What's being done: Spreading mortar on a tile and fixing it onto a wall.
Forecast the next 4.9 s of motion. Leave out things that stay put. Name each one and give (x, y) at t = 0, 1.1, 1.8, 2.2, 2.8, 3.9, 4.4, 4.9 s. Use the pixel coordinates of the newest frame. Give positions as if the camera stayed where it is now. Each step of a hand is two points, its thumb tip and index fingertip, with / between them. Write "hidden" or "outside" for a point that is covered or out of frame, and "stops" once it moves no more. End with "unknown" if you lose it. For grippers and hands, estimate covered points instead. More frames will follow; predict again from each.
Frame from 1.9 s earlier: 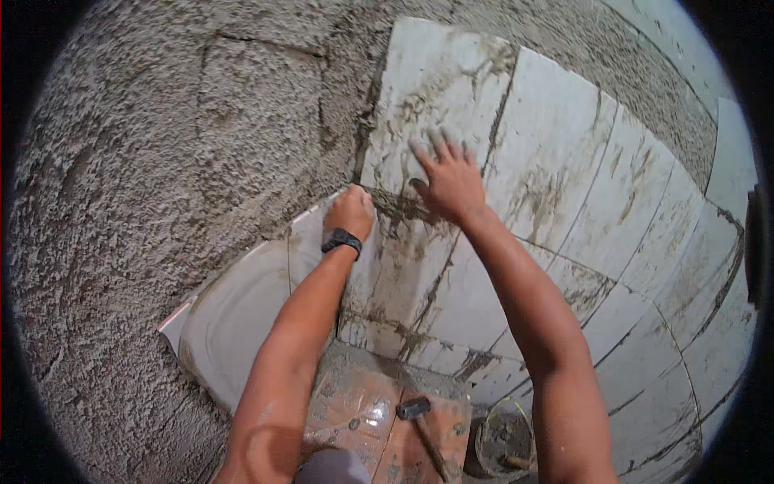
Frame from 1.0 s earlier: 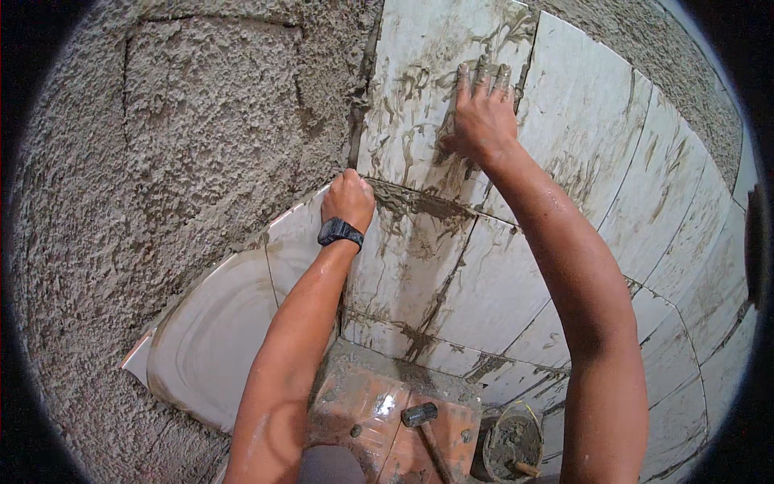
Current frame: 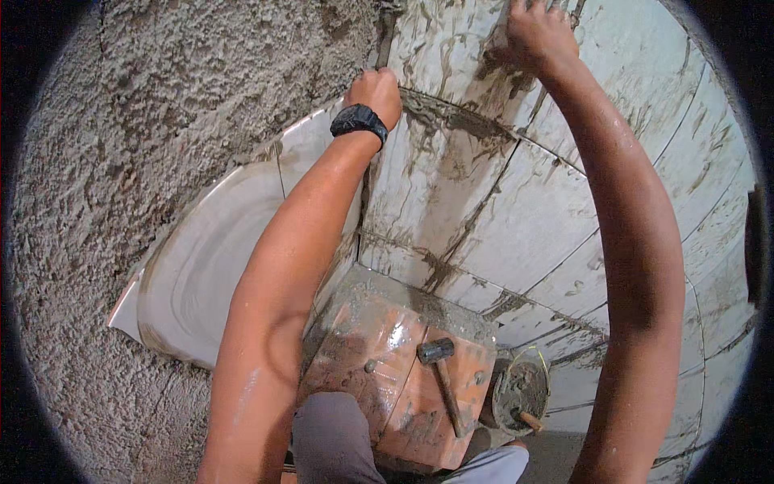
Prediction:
left hand: (395, 93)/(381, 91) (395, 95)/(380, 61) (391, 104)/(379, 83) (379, 103)/(368, 70) (375, 100)/(374, 66) (379, 110)/(370, 77) (381, 109)/(367, 82) (379, 110)/(366, 86)
right hand: (504, 36)/outside (513, 29)/(520, 19) (448, 356)/(459, 338) (455, 418)/(468, 406) (460, 413)/(476, 400) (460, 406)/(476, 396) (457, 397)/(469, 388) (461, 404)/(471, 394)

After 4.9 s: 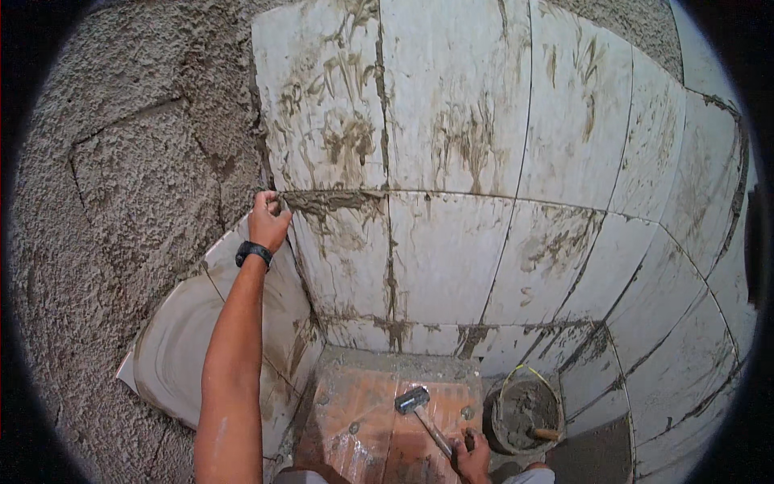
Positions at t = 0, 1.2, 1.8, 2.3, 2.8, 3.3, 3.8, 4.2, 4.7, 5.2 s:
mortar trowel with wooden handle: (535, 432) (535, 432) (535, 432) (535, 432) (535, 432) (533, 431) (545, 442) (562, 476) (526, 471) outside
left hand: (284, 211)/(270, 195) (381, 302)/(375, 294) (362, 302)/(357, 295) (364, 314)/(353, 308) (332, 365)/(331, 360) (362, 347)/(353, 344) (450, 397)/(444, 380) (492, 455)/(497, 420) (497, 451)/(489, 418) (559, 400)/(559, 395)
right hand: (455, 440)/(465, 428) (503, 438)/(513, 426) (442, 465)/(436, 442) outside/(480, 465) (509, 474)/(500, 455) (537, 431)/(539, 427) (548, 460)/(550, 459) outside outside/(534, 480) outside

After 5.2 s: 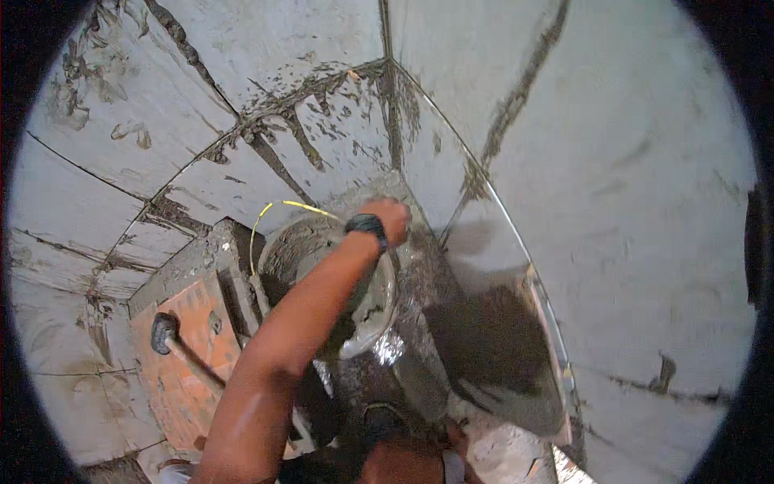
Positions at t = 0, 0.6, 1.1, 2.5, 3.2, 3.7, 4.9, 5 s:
mortar trowel with wooden handle: (432, 399) hidden hidden (371, 322) (81, 340) (77, 343) (54, 339) (51, 336)
left hand: (368, 235)/(367, 225) (347, 212)/(344, 204) (353, 204)/(350, 198) (146, 333)/(141, 318) (70, 277)/(73, 278) (66, 280)/(68, 279) (65, 273)/(68, 276) (65, 272)/(68, 276)
right hand: (413, 440)/(419, 433) (412, 399)/(421, 391) (427, 394)/(437, 388) (367, 365)/(382, 337) (88, 339)/(94, 343) (84, 341)/(87, 347) (50, 314)/(48, 317) (49, 312)/(46, 315)

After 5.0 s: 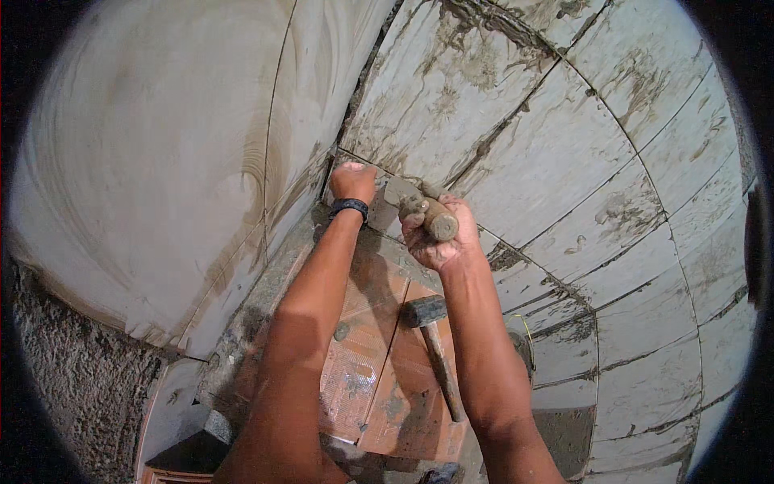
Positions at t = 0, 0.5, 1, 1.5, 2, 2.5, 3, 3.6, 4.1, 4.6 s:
mortar trowel with wooden handle: (411, 203) (424, 189) (425, 187) (424, 185) (426, 187) (427, 188) (426, 189) (428, 193) (411, 203) (415, 230)
left hand: (376, 169)/(365, 170) (372, 170)/(364, 172) (364, 166)/(354, 169) (361, 167)/(351, 170) (360, 169)/(351, 172) (356, 169)/(346, 167) (360, 165)/(357, 168) (362, 163)/(358, 166) (360, 168)/(358, 168) (360, 170)/(356, 172)
right hand: (432, 196)/(419, 187) (440, 169)/(436, 176) (439, 163)/(439, 173) (439, 159)/(440, 170) (442, 162)/(440, 173) (442, 162)/(439, 174) (440, 164)/(439, 176) (438, 176)/(430, 178) (425, 179)/(409, 188) (429, 219)/(411, 235)

